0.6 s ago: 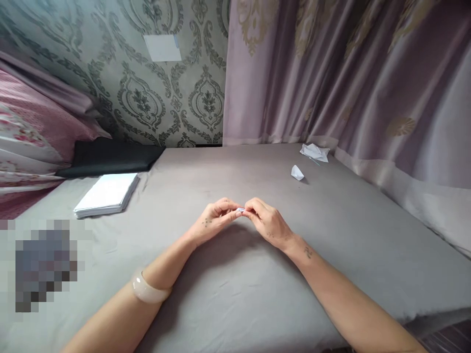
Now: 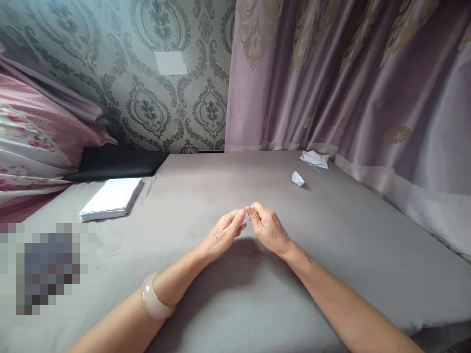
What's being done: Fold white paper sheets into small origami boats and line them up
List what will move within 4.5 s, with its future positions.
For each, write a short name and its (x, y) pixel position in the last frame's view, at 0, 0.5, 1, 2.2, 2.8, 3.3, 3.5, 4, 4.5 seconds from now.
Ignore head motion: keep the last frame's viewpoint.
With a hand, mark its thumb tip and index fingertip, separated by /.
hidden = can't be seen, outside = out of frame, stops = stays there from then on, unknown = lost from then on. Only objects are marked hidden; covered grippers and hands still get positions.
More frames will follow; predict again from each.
small white origami boat: (246, 218) (244, 213) (246, 207) (246, 217) (250, 219) (248, 216) (250, 219) (248, 218) (245, 219)
left hand: (246, 210)/(239, 228) (239, 203)/(246, 223) (244, 209)/(247, 217) (246, 217)/(243, 217) (249, 216)/(250, 218) (245, 209)/(248, 214) (246, 214)/(250, 218) (245, 215)/(244, 217) (244, 216)/(242, 216)
right hand: (246, 209)/(254, 222) (247, 210)/(246, 215) (247, 210)/(243, 200) (249, 219)/(254, 221) (250, 218)/(260, 219) (255, 210)/(251, 212) (253, 213)/(250, 213) (250, 213)/(247, 215) (246, 215)/(243, 217)

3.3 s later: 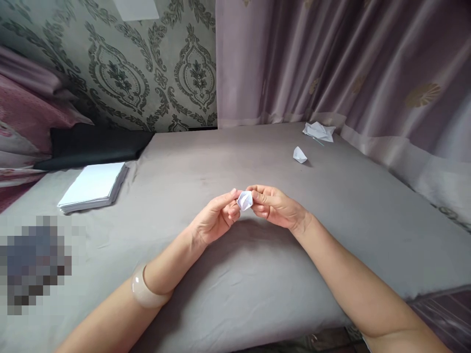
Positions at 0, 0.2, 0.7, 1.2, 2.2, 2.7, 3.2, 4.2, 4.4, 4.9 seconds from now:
left hand: (241, 194)/(245, 198) (243, 198)/(247, 202) (242, 199)/(241, 202) (241, 200)/(239, 200) (235, 190)/(238, 196) (239, 196)/(234, 194) (234, 200)/(237, 201) (231, 204)/(236, 202) (229, 201)/(235, 202) (227, 200)/(232, 203)
right hand: (253, 193)/(249, 195) (251, 197)/(248, 197) (247, 198)/(244, 198) (243, 199)/(240, 201) (245, 195)/(245, 197) (241, 198)/(242, 202) (242, 202)/(238, 201) (250, 201)/(238, 200) (247, 202)/(237, 203) (247, 203)/(247, 205)

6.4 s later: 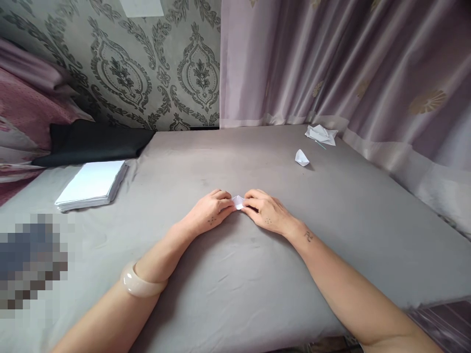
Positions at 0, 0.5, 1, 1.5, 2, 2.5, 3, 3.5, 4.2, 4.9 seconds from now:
small white origami boat: (238, 202) (238, 203) (236, 206) (235, 203) (239, 205) (262, 176) (290, 156) (269, 167) (237, 199) (236, 198)
left hand: (234, 207)/(236, 208) (230, 200)/(234, 202) (232, 200)/(236, 204) (238, 210)/(240, 207) (237, 208)/(237, 206) (227, 194)/(225, 181) (227, 194)/(227, 186) (231, 192)/(233, 185) (235, 206)/(237, 208) (237, 203)/(237, 206)
right hand: (244, 206)/(243, 210) (247, 205)/(241, 202) (246, 204)/(235, 202) (243, 203)/(239, 208) (247, 211)/(239, 203) (269, 184)/(266, 184) (291, 163)/(290, 162) (279, 175)/(273, 176) (251, 204)/(246, 206) (241, 204)/(239, 206)

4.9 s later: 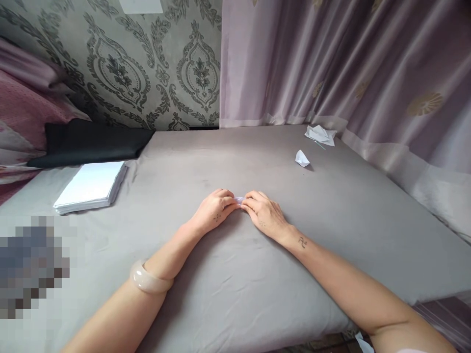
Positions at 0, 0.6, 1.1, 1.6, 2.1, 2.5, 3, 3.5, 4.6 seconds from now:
small white origami boat: (239, 201) (240, 202) (243, 205) (241, 203) (257, 179) (292, 156) stops
left hand: (239, 205)/(239, 207) (238, 206)/(238, 208) (232, 200)/(233, 197) (235, 197)/(236, 201) (228, 181)/(226, 189) (232, 187)/(229, 194) (233, 188)/(230, 194) (220, 189)/(222, 193) (109, 191)/(95, 189)
right hand: (243, 206)/(241, 207) (245, 206)/(243, 207) (258, 207)/(251, 203) (251, 205)/(242, 202) (267, 188)/(262, 188) (294, 164)/(289, 164) (296, 168)/(297, 160) (247, 210)/(243, 212) (240, 211)/(240, 213)

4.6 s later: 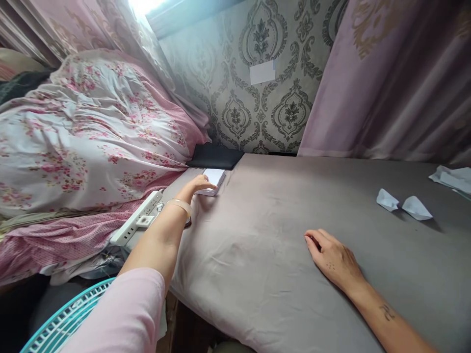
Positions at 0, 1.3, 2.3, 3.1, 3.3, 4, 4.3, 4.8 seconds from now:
white paper sheet: (213, 177) (212, 178) (301, 235) (301, 228) stops
left hand: (216, 188)/(209, 185) (208, 175)/(208, 174) (308, 269)/(304, 240) (289, 225)/(283, 234) stops
right hand: (309, 238)/(307, 241) (309, 238)/(306, 240) (331, 254)/(308, 242) (318, 235)/(319, 248) (319, 233)/(321, 244) stops

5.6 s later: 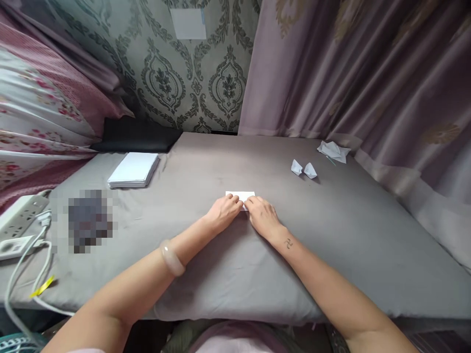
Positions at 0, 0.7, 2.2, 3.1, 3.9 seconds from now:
left hand: (233, 210)/(239, 214) (236, 212)/(238, 216) (228, 201)/(225, 210) (227, 200)/(225, 203) (220, 220)/(234, 207)
right hand: (250, 209)/(244, 210) (247, 215)/(243, 216) (241, 196)/(247, 203) (243, 197)/(248, 201) (223, 221)/(230, 202)

